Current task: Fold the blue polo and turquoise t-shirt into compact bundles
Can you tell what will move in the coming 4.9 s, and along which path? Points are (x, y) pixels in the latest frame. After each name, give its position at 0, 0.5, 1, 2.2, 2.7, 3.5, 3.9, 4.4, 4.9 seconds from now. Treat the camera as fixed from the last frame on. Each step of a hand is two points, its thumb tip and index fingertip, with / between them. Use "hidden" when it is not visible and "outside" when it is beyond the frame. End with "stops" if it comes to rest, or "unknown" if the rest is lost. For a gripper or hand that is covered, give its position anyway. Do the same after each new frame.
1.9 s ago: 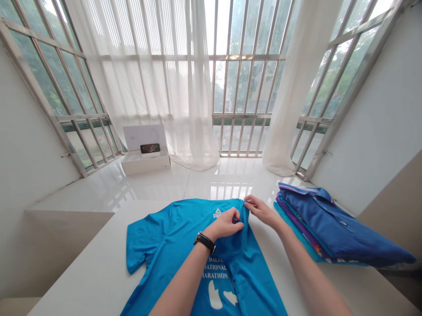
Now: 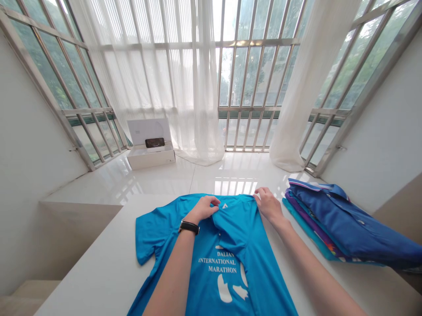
turquoise marathon t-shirt: (215, 274) (211, 280) (215, 278) (215, 275) (217, 279) (227, 312) (230, 307) (226, 293) (227, 299)
left hand: (218, 208)/(221, 205) (220, 210)/(223, 206) (226, 208)/(227, 206) (228, 205)/(229, 203) (233, 209)/(233, 201) outside/(212, 303) (152, 239)/(152, 230) (166, 223)/(165, 228) (166, 224)/(164, 214)
right hand: (255, 193)/(254, 194) (224, 247)/(225, 252) (254, 223)/(248, 219) (256, 197)/(253, 197) (233, 220)/(236, 208) (247, 237)/(253, 217) stops

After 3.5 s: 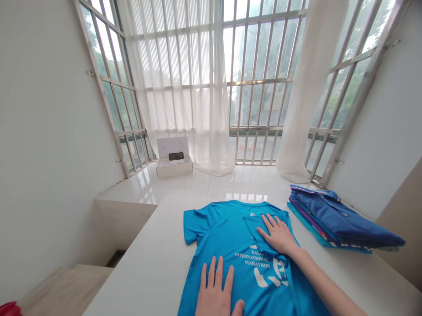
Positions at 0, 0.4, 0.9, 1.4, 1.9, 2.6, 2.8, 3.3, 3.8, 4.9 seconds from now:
turquoise marathon t-shirt: (245, 270) (247, 270) (244, 267) (245, 268) (251, 267) (251, 272) (251, 271) (252, 270) (253, 271) (254, 268)
left hand: (243, 298)/(234, 267) (190, 220)/(188, 217) (196, 214)/(195, 219) (197, 212)/(194, 207) (226, 210)/(225, 199) (222, 211)/(224, 209) (216, 207)/(221, 208) (217, 205)/(219, 206) (220, 204)/(220, 203) (241, 259)/(235, 244)
right hand: (258, 229)/(263, 216) (258, 228)/(263, 216) (259, 228)/(263, 216) (260, 228)/(263, 216) (260, 228)/(263, 217) (262, 226)/(265, 217) (255, 215)/(253, 214) (235, 210)/(235, 213) (241, 210)/(242, 212) (244, 215)/(244, 216)

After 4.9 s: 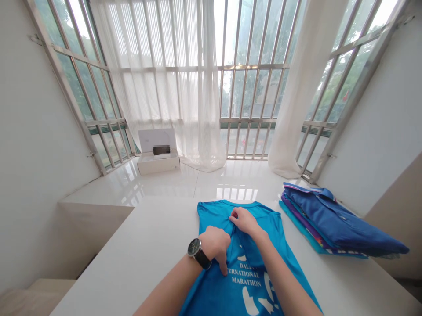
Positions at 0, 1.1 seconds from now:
left hand: (225, 276)/(219, 257) (235, 241)/(231, 221)
right hand: (231, 217)/(232, 219) (240, 221)/(241, 215)

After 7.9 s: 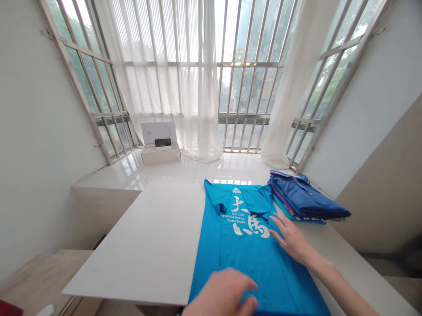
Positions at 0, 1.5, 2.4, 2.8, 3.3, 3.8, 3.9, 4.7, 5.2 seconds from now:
turquoise marathon t-shirt: (245, 241) (221, 234) stops
left hand: (246, 273)/(249, 264) (204, 224)/(198, 199) (203, 214)/(200, 202) (210, 194)/(211, 191) (215, 198)/(214, 190) (218, 201)/(217, 192) (218, 201)/(217, 192) (216, 197)/(217, 190) (215, 197)/(208, 187)
right hand: (268, 228)/(268, 217) (214, 190)/(217, 189) (219, 186)/(221, 185) (232, 197)/(231, 194) (232, 201)/(234, 192) (235, 199)/(233, 192) (235, 196)/(231, 191) (232, 190)/(228, 190) (237, 198)/(242, 191)

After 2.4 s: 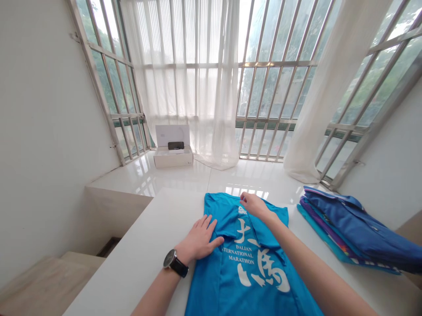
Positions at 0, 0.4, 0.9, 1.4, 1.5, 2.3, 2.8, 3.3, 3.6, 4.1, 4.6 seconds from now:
turquoise marathon t-shirt: (247, 270) (247, 268) (248, 268) (248, 268) (248, 268) (241, 266) stops
left hand: (223, 239)/(217, 220) (230, 211)/(230, 207) (236, 217)/(234, 205) (238, 220)/(237, 208) (239, 220)/(237, 208) (236, 214)/(237, 205) (235, 215)/(226, 201) (236, 214)/(222, 199) (236, 214)/(221, 199) (232, 205)/(225, 195) outside
right hand: (240, 201)/(241, 200) (258, 218)/(254, 213) (257, 223)/(258, 210) (260, 221)/(256, 211) (260, 217)/(255, 209) (256, 208)/(251, 207) (262, 219)/(268, 209) (264, 218)/(269, 209) (263, 216)/(268, 208) outside outside

